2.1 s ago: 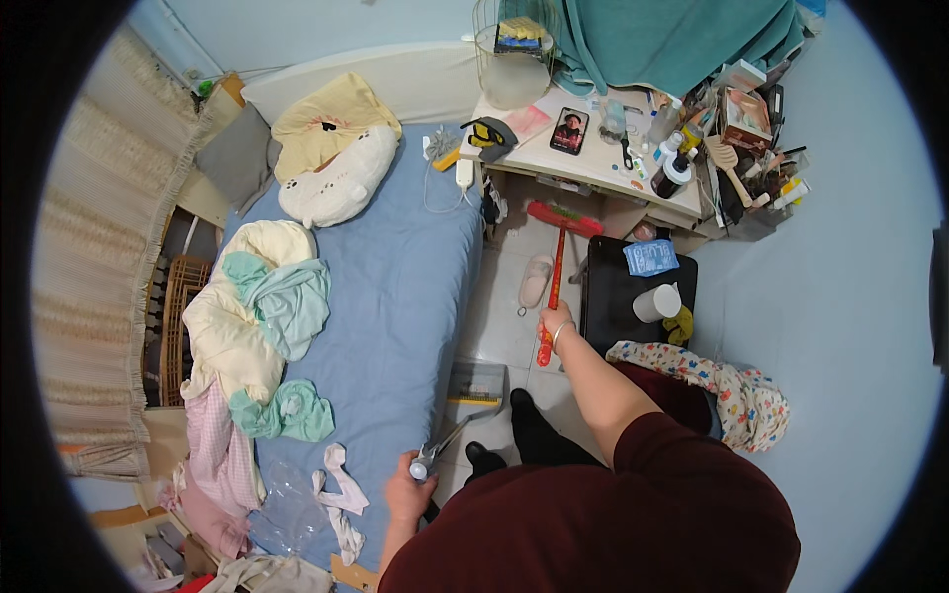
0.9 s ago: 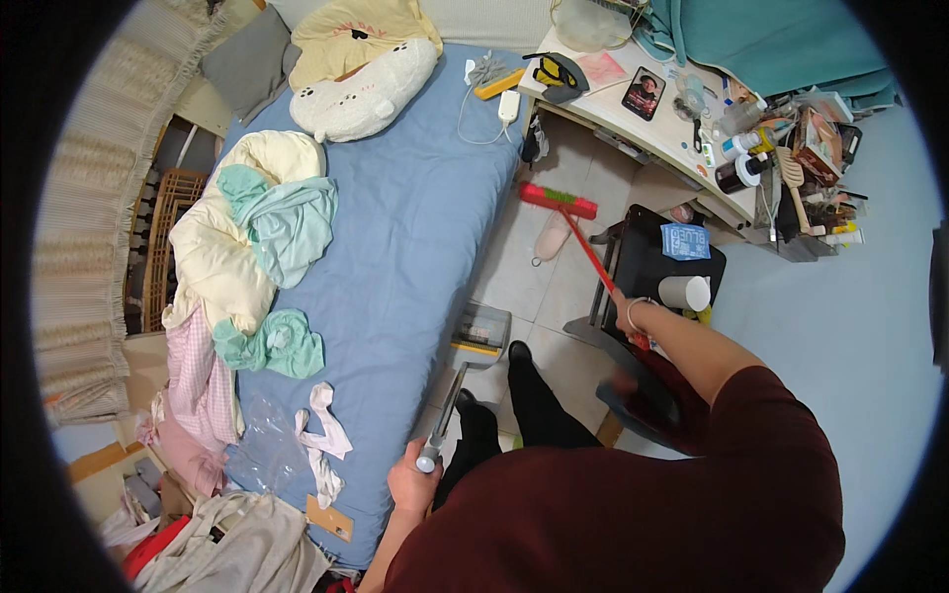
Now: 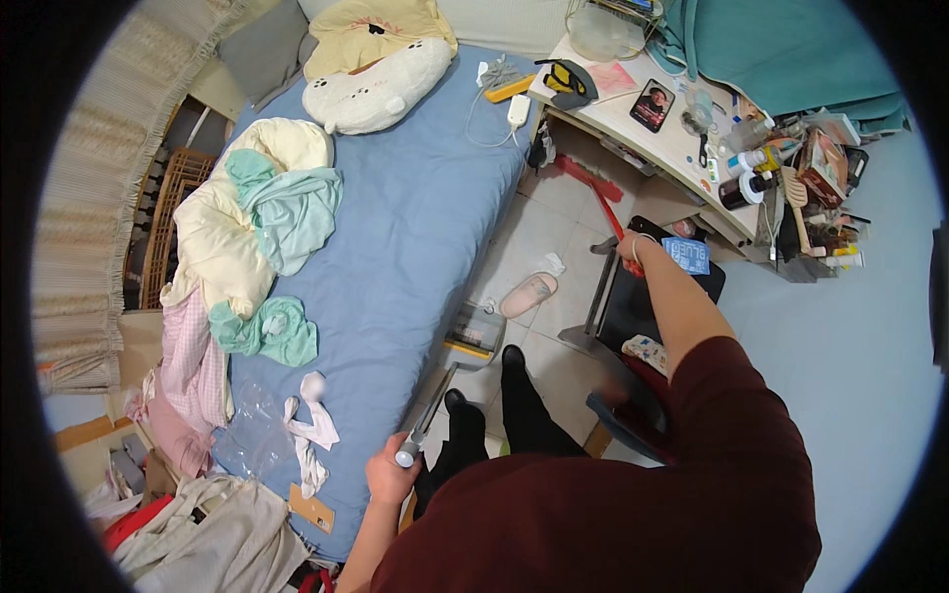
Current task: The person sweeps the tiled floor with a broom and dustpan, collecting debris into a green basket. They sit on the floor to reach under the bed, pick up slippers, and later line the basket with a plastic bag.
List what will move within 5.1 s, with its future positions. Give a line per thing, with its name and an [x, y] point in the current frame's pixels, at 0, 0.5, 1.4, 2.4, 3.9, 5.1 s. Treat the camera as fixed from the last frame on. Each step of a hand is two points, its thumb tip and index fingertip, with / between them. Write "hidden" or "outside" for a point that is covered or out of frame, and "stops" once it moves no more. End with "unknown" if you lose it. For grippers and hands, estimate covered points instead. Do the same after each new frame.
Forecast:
red broom: [607, 209] [590, 281] [630, 201] [571, 233] [535, 262] [540, 382]
grey long-handled dustpan: [473, 337] [472, 338] [474, 315] [475, 344] [459, 381] [418, 422]
pink slipper: [528, 294] [528, 294] [528, 294] [528, 294] [528, 294] [505, 356]
left hand: [417, 457]/[406, 438] [417, 452]/[406, 434] [415, 466]/[405, 443] [418, 454]/[406, 434] [399, 472]/[386, 452] [373, 474]/[364, 452]
right hand: [619, 254]/[618, 256] [679, 320]/[657, 294] [649, 249]/[653, 258] [603, 288]/[602, 279] [581, 316]/[582, 300] [574, 446]/[570, 424]

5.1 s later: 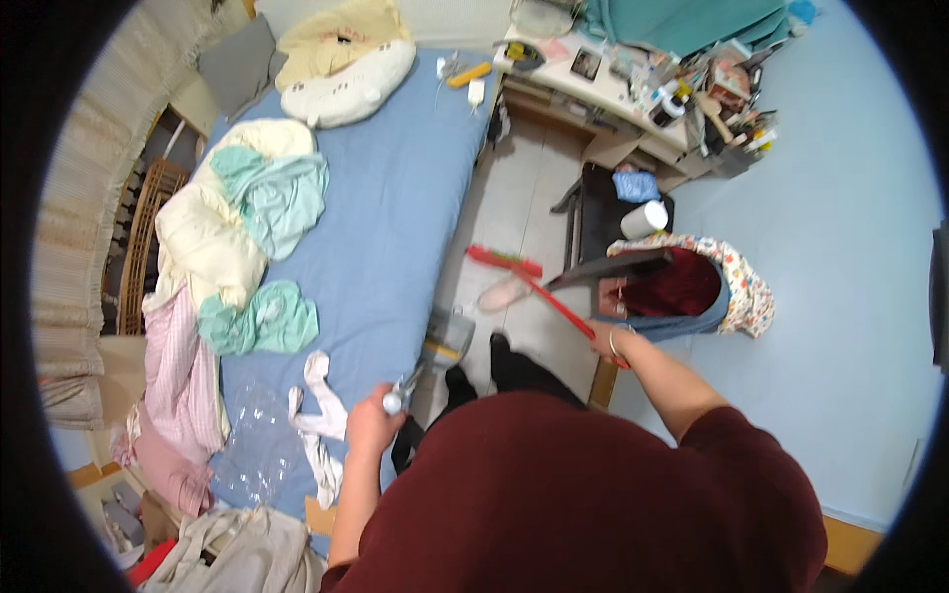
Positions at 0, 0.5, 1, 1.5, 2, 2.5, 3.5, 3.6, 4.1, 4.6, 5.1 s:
red broom: [546, 296] [568, 243] [545, 302] [551, 264] [528, 339] [584, 398] [605, 405] [609, 401] [595, 381] [583, 361] [588, 374]
grey long-handled dustpan: [446, 339] [449, 337] [453, 336] [451, 337] [449, 344] [462, 338] [470, 311] [476, 299] [501, 255] stops
pink slipper: [504, 294] [503, 299] [503, 299] [503, 299] [493, 313] [510, 358] stops
left hand: [407, 413]/[394, 389] [406, 421]/[395, 399] [404, 413]/[395, 390] [402, 419]/[394, 395] [395, 414]/[395, 391] [394, 395]/[410, 378] [442, 320]/[453, 306] [450, 309]/[461, 294] [484, 211]/[500, 197] [480, 164]/[499, 158] [493, 151]/[519, 128]
right hand: [593, 348]/[583, 332] [576, 302]/[575, 292] [573, 365]/[568, 347] [580, 321]/[573, 302] [578, 420]/[573, 391] [631, 469]/[626, 444] [612, 494]/[617, 468] [608, 485]/[615, 459] [576, 465]/[585, 441] [547, 441]/[566, 425] [529, 431]/[547, 423]

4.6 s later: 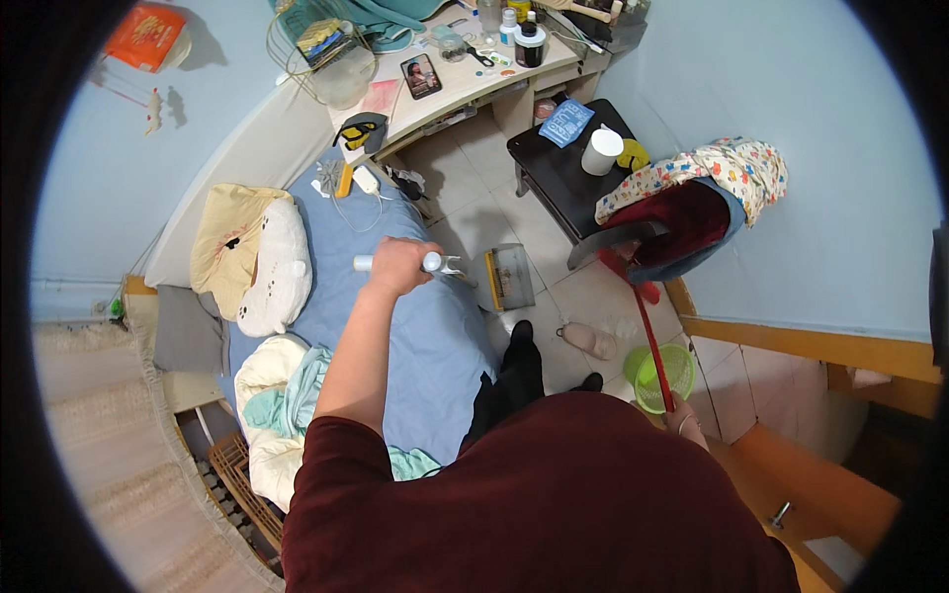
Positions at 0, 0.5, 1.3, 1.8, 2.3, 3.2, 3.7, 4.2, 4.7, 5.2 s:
red broom: [648, 326] [659, 331] [629, 351] [605, 348] [615, 345] [615, 343] [618, 336] [617, 330] [616, 343] [598, 386]
black hair tie: [560, 331] [560, 331] [560, 331] [560, 331] [554, 334] [546, 293] [560, 255] hidden hidden hidden
left hand: [428, 279]/[436, 258] [426, 272]/[425, 235] [571, 365]/[572, 359] [546, 330]/[542, 329] [553, 331]/[549, 333] [534, 292]/[546, 294] [555, 252]/[554, 249] [537, 142]/[541, 147] [529, 329]/[535, 317] [463, 336]/[467, 327]
right hand: [665, 416]/[672, 388] [646, 416]/[656, 395] [586, 454]/[599, 444] [566, 465]/[574, 460] [569, 454]/[579, 445] [591, 425]/[595, 421] [589, 429]/[593, 424] [589, 431]/[593, 425] [594, 419]/[613, 402] [577, 488]/[594, 466]

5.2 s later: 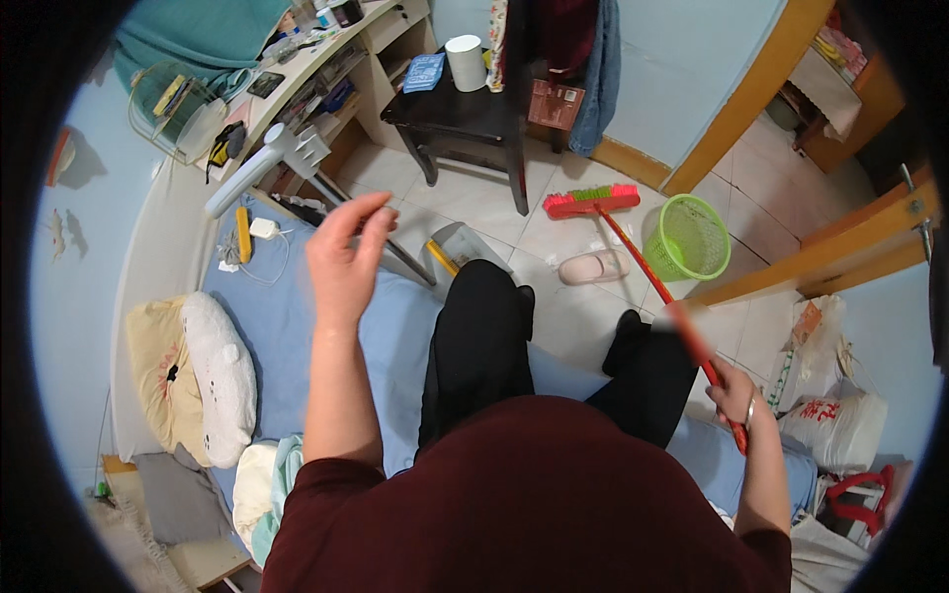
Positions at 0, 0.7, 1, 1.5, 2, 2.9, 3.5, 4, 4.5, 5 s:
red broom: [635, 252] [498, 239] [501, 229] [477, 198] [479, 187] [498, 195] [528, 206] [511, 224] [520, 224] [420, 197]
left hand: [388, 217]/[387, 201] [382, 277]/[381, 265] [413, 295]/[413, 285] [486, 336]/[485, 325] [478, 333]/[477, 326] [485, 331]/[485, 324] [491, 329]/[491, 322] [487, 327]/[487, 314] [284, 172]/[259, 139] [276, 220]/[251, 202]
right hand: [713, 394]/[709, 353] [588, 341]/[579, 303] [550, 325]/[552, 288] [485, 250]/[489, 224] [507, 250]/[513, 226] [533, 270]/[531, 240] [597, 288]/[586, 253] [614, 317]/[597, 281] [624, 318]/[607, 281] [488, 242]/[471, 219]

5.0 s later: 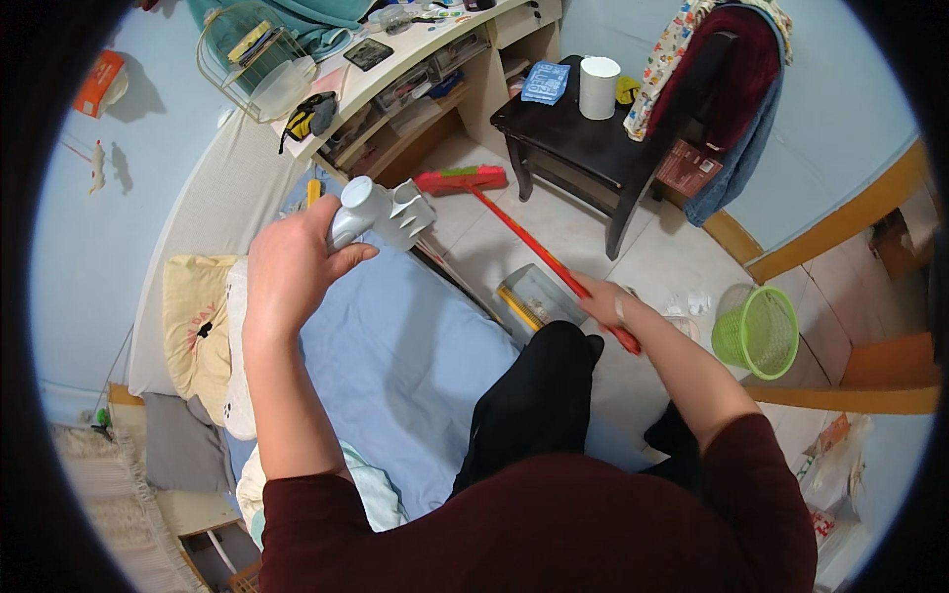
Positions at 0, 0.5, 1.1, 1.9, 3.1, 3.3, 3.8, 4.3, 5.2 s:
red broom: [523, 234] [535, 274] [577, 280] [613, 300] [652, 350] [700, 362] [724, 293] [730, 339] [664, 227]
grey long-handled dustpan: [535, 301] [529, 304] [532, 302] [532, 307] [478, 272] [485, 262] [504, 242] [493, 251] [496, 246]
left hand: [367, 254]/[337, 224] [369, 256]/[331, 238] [366, 269]/[336, 241] [346, 174]/[349, 131] [305, 104]/[308, 76] [312, 104]/[312, 76] [337, 113]/[329, 80] [317, 125]/[317, 92] [583, 370]/[584, 347]
right hand: [586, 306]/[571, 273] [607, 352]/[597, 324] [648, 353]/[635, 322] [692, 384]/[685, 358] [749, 466]/[746, 433] [779, 488]/[780, 457] [752, 380]/[752, 359] [786, 435]/[784, 404] [722, 287]/[711, 260]

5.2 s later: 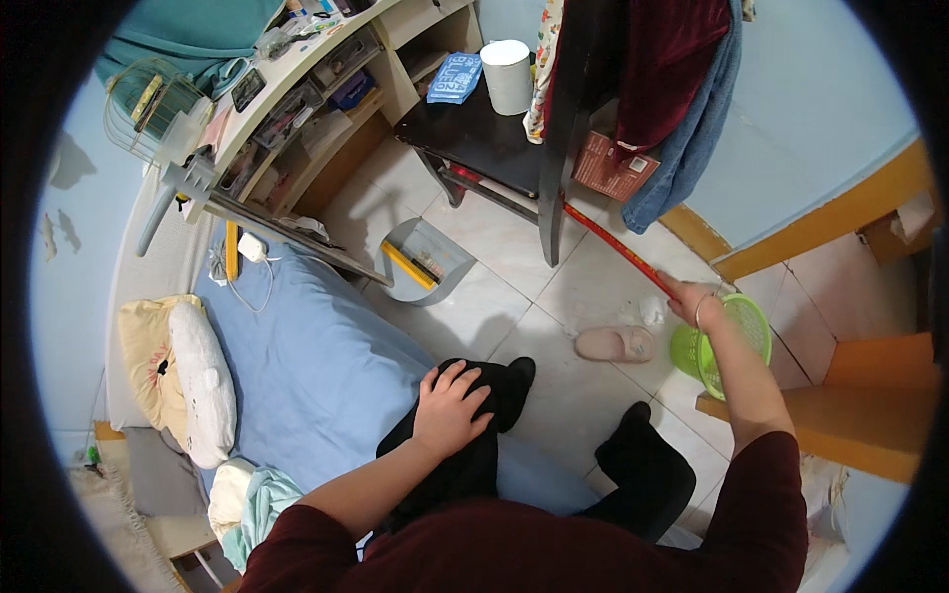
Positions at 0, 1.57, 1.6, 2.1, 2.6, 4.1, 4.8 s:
red broom: [601, 234] [593, 234] [591, 232] [582, 226] [612, 295] [642, 437] [669, 440]
left hand: [487, 417]/[486, 392] [492, 408]/[490, 393] [492, 408]/[490, 393] [493, 407]/[491, 392] [492, 403]/[489, 389] [609, 491]/[602, 462] [666, 489]/[650, 456]
right hand: [673, 304]/[659, 272] [672, 317]/[662, 282] [667, 313]/[658, 278] [656, 291]/[631, 260] [722, 403]/[707, 359] [651, 571]/[673, 536] [651, 566]/[671, 531]

